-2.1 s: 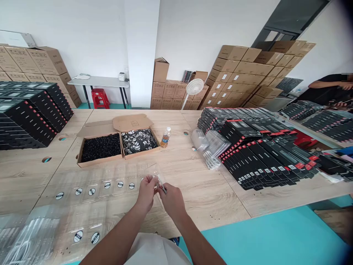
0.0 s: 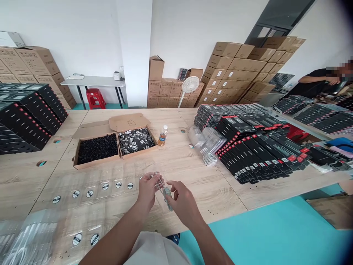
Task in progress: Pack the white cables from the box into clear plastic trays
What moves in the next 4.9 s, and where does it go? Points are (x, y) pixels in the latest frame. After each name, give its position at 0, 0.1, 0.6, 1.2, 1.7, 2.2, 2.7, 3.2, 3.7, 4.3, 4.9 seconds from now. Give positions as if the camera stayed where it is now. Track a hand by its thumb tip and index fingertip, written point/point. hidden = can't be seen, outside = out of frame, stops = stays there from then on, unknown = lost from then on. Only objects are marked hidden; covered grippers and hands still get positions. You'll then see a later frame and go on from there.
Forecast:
white coiled cable: (167, 194) (166, 191) (166, 193) (166, 197) (168, 201) (169, 195) (168, 197) (168, 206) (168, 208) (171, 204) (168, 200)
clear plastic tray with round sticker: (163, 188) (162, 188) (164, 191) (165, 194) (168, 198) (168, 193) (168, 195) (168, 204) (168, 205) (170, 202) (167, 198)
left hand: (161, 173)/(160, 174) (159, 171)/(158, 173) (158, 171)/(158, 175) (163, 176)/(162, 178) (167, 178)/(165, 180) (169, 181)/(168, 171) (171, 185)/(168, 172) (175, 187)/(175, 186) (175, 185)/(173, 186) (172, 187)/(170, 180) (169, 181)/(166, 175)
right hand: (168, 194)/(166, 188) (171, 196)/(168, 187) (174, 194)/(175, 186) (169, 192)/(168, 187) (170, 192)/(166, 190) (169, 190)/(167, 181) (169, 191)/(169, 182) (174, 184)/(172, 177) (176, 183)/(171, 178) (181, 182)/(179, 176) (178, 181)/(178, 176)

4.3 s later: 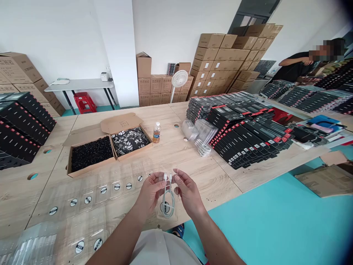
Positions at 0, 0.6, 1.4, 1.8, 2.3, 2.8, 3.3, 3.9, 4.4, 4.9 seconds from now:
white coiled cable: (168, 198) (165, 195) (166, 191) (170, 191) (178, 189) (185, 183) (173, 195) (173, 202) (177, 200) (185, 185)
clear plastic tray with round sticker: (167, 196) (164, 193) (166, 189) (169, 189) (177, 187) (185, 181) (172, 192) (173, 199) (176, 197) (184, 183)
left hand: (167, 182)/(165, 175) (164, 177)/(161, 171) (160, 178)/(155, 172) (171, 186)/(164, 178) (173, 186)/(160, 178) (172, 191)/(169, 188) (176, 182)/(172, 176) (176, 188)/(174, 183) (177, 180)/(172, 175) (169, 183)/(164, 180)
right hand: (176, 175)/(174, 170) (173, 175)/(173, 170) (171, 191)/(171, 183) (174, 189)/(174, 181) (182, 189)/(182, 182) (191, 190)/(189, 189) (187, 188)/(184, 183) (179, 183)/(179, 171) (179, 180)/(177, 173) (186, 171)/(185, 167)

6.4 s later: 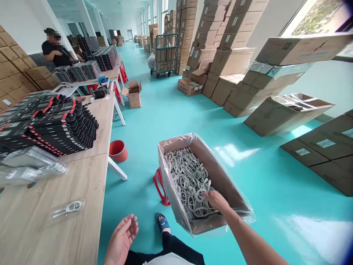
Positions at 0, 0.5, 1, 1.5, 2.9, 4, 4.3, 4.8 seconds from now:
white coiled cable: (205, 191) (152, 191) (39, 229) outside (5, 257) outside outside outside
clear plastic tray with round sticker: outside outside outside outside outside (33, 259) (32, 263) (31, 264)
left hand: (132, 221)/(132, 216) (147, 208)/(141, 193) (39, 248)/(57, 238) outside/(3, 257) outside outside outside outside
right hand: (206, 190)/(209, 197) (155, 184)/(165, 195) (21, 240)/(50, 238) outside outside outside outside outside

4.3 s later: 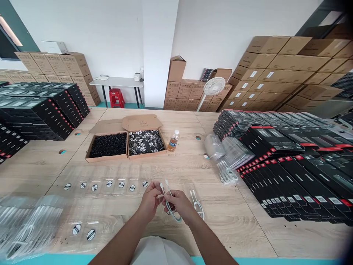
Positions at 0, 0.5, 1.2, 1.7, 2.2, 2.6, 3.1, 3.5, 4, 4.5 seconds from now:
white coiled cable: (170, 203) (171, 203) (163, 196) (169, 196) (169, 199) (170, 204) (163, 196) (161, 195) (165, 200) (167, 212)
clear plastic tray with round sticker: (167, 200) (166, 199) (162, 193) (166, 192) (167, 194) (167, 198) (160, 191) (158, 191) (163, 196) (165, 207)
left hand: (163, 191)/(161, 188) (163, 183)/(159, 187) (159, 181)/(156, 186) (162, 178)/(159, 179) (163, 179)/(162, 176) (168, 182)/(164, 182) (157, 177)/(154, 178) (154, 175)/(152, 178) (163, 181)/(160, 182) (168, 187)/(164, 188)
right hand: (163, 194)/(164, 201) (163, 193)/(165, 200) (160, 196)/(160, 201) (169, 187)/(171, 194) (170, 186)/(170, 194) (168, 190)/(169, 196) (174, 208)/(170, 207) (166, 207)/(165, 203) (168, 209)/(166, 204) (165, 204)/(166, 203)

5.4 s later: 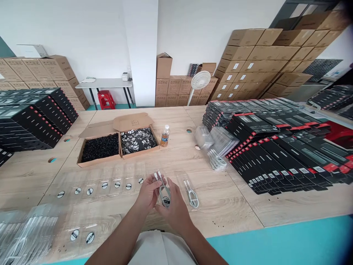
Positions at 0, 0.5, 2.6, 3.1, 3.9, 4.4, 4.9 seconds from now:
white coiled cable: (164, 191) (188, 190) hidden hidden hidden hidden hidden
clear plastic tray with round sticker: (163, 189) (188, 188) hidden hidden hidden hidden hidden
left hand: (162, 181)/(159, 175) (157, 190)/(155, 186) unknown
right hand: (159, 203)/(167, 178) (190, 200)/(193, 185) outside unknown

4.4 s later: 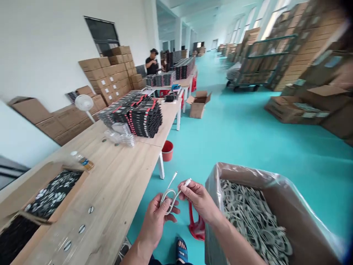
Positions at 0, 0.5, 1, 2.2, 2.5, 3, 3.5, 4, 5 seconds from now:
white coiled cable: (172, 197) (101, 199) (80, 197) (91, 195) (97, 190) (93, 193) (91, 190) (87, 208) (89, 212)
clear plastic tray with round sticker: (87, 205) (87, 205) (87, 205) (87, 205) (87, 205) (87, 205) (89, 202) (98, 208) (102, 209)
left hand: (169, 197)/(173, 198) (99, 210)/(106, 214) (69, 207)/(73, 221) (84, 201)/(88, 208) (84, 218)/(89, 215) (73, 210)/(70, 213) (73, 199)/(59, 198) (76, 203)/(79, 202) (73, 206)/(77, 206)
right hand: (182, 186)/(180, 189) (103, 183)/(108, 188) (79, 186)/(82, 192) (88, 186)/(93, 183) (92, 188)/(95, 190) (97, 195)/(95, 195) (84, 184)/(88, 192) (78, 203)/(86, 209) (86, 208)/(89, 212)

